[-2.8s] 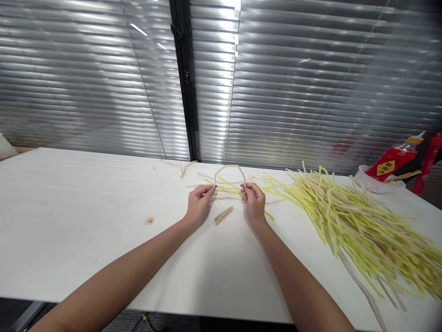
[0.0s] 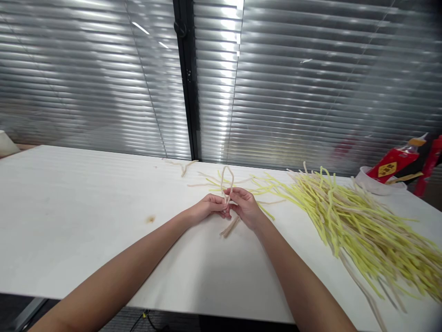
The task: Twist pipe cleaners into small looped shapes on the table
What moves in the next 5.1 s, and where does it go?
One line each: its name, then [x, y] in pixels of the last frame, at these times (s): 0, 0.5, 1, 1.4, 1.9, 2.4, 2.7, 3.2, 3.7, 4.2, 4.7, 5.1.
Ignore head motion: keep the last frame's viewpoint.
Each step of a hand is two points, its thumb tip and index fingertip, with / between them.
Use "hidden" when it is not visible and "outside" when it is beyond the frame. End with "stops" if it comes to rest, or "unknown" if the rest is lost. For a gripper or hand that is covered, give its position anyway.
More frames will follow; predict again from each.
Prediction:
beige pipe cleaner: [228, 182] [232, 185] [235, 187] [235, 188] [237, 191] [237, 192] [239, 194] [239, 194] [240, 193] [231, 188] [224, 192] [224, 196]
left hand: [229, 207]/[228, 213] [228, 211]/[227, 218] [231, 204]/[231, 215] [230, 199]/[231, 209] [230, 202]/[231, 210] [230, 204]/[230, 212] [230, 204]/[230, 212] [230, 204]/[230, 212] [230, 203]/[231, 210] [228, 197]/[230, 203] [225, 193]/[227, 198] [226, 194]/[228, 200]
right hand: [231, 194]/[228, 191] [231, 197]/[232, 193] [230, 197]/[229, 192] [232, 191]/[229, 187] [234, 189]/[232, 188] [239, 188]/[240, 187] [246, 184]/[245, 183] [249, 183]/[247, 185] [253, 181]/[249, 183] [247, 184]/[243, 182] [228, 197]/[226, 193] [223, 203]/[224, 193]

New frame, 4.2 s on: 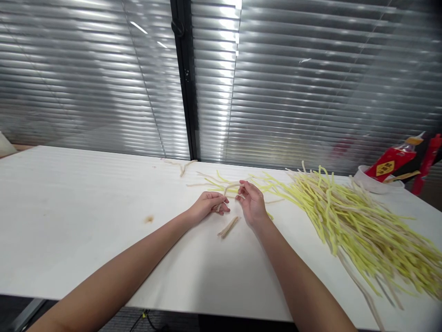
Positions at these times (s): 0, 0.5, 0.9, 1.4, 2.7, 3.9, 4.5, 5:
beige pipe cleaner: [229, 188] [223, 192] [222, 196] [224, 196] [226, 198] [228, 198] [228, 198] [232, 202]
left hand: [227, 197]/[228, 203] [224, 193]/[226, 198] [224, 193]/[227, 200] [226, 197]/[229, 200] [228, 202]/[226, 213] [228, 200]/[230, 208] [222, 199]/[227, 203] [219, 201]/[223, 203]
right hand: [245, 183]/[241, 182] [227, 196]/[225, 193] [222, 203]/[222, 193] [223, 203]/[225, 194] [227, 195]/[229, 203] [230, 191]/[234, 205] [231, 190]/[226, 198] [231, 194]/[227, 201]

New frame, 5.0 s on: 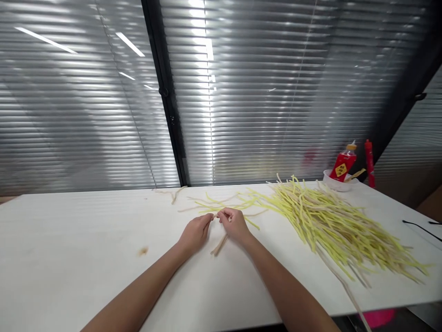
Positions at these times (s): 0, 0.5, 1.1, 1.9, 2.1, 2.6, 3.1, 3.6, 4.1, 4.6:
beige pipe cleaner: [215, 216] [219, 217] [222, 223] [232, 240] [233, 245] [166, 233] [22, 220] stops
folded beige pipe cleaner bundle: [220, 245] [220, 245] [220, 245] [229, 243] [230, 247] [165, 235] [16, 226] stops
beige pipe cleaner: hidden hidden [227, 216] [227, 216] [227, 216] [227, 216] [227, 216] [225, 214] [229, 203] [224, 209]
left hand: [210, 221]/[215, 223] [213, 220]/[213, 228] [219, 225]/[218, 235] [223, 244]/[220, 246] [216, 244]/[220, 246] [149, 235]/[158, 232] unknown
right hand: [219, 213]/[217, 220] [220, 211]/[220, 221] [229, 203]/[227, 211] [232, 204]/[233, 213] [232, 204]/[232, 214] [232, 205]/[233, 215] [232, 208]/[231, 211] [239, 216]/[235, 217] [233, 206]/[229, 204] [230, 207]/[227, 200]

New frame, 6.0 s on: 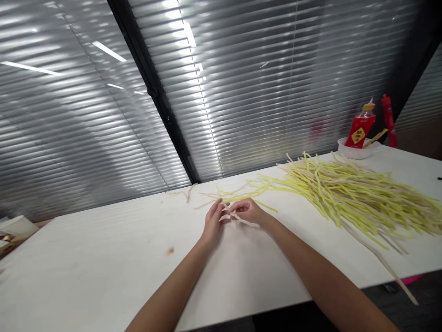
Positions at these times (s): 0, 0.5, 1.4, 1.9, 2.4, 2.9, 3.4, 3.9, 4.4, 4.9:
beige pipe cleaner: [235, 216] [218, 209] [219, 209] [221, 209] [221, 209] [221, 212] [221, 215] [221, 216] [220, 217] [227, 227]
left hand: [222, 204]/[222, 199] [215, 203]/[212, 194] [209, 200]/[212, 194] [208, 199]/[212, 199] [203, 198]/[206, 201] [204, 198]/[205, 202] [202, 198]/[203, 203] [203, 201]/[202, 204] [204, 203]/[203, 206] [216, 203]/[216, 206]
right hand: [232, 215]/[229, 213] [228, 221]/[233, 223] [229, 218]/[238, 220] [229, 217]/[238, 219] [231, 206]/[234, 212] [229, 214]/[231, 220] [227, 216]/[231, 224] [226, 218]/[230, 224] [229, 209]/[223, 212] [227, 225]/[219, 220]

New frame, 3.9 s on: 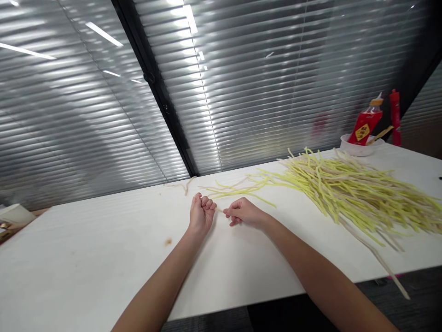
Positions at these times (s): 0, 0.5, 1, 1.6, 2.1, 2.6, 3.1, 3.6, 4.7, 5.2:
beige pipe cleaner: [219, 209] [218, 211] [225, 221] [227, 229] [223, 228] [219, 220] [218, 203] [220, 206] stops
left hand: [201, 194]/[200, 197] [202, 196]/[200, 199] [215, 197]/[214, 200] [222, 200]/[221, 207] [220, 200]/[219, 204] [216, 197]/[216, 200] [216, 200]/[215, 199] [218, 198]/[218, 203] [216, 199]/[216, 206] [214, 198]/[218, 203]
right hand: [224, 212]/[228, 218] [227, 203]/[221, 205] [225, 219]/[217, 214] [228, 225]/[222, 228] [225, 225]/[216, 227] [221, 223]/[218, 220] [223, 212]/[223, 214] [223, 211]/[225, 215] [223, 216]/[222, 211] [223, 212]/[222, 213]

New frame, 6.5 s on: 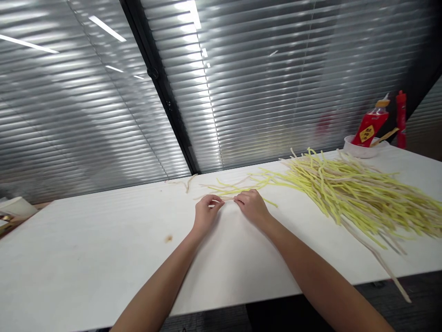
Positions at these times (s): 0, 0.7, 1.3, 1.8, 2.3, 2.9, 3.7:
left hand: [224, 203]/[222, 202] [226, 208]/[228, 211] [222, 204]/[224, 203] [223, 200]/[225, 198] [222, 205]/[225, 204] stops
right hand: [236, 199]/[235, 202] [238, 199]/[237, 202] [235, 202]/[233, 203] [234, 199]/[232, 198] [233, 202]/[231, 203] [234, 202]/[232, 203] [242, 191]/[241, 189]

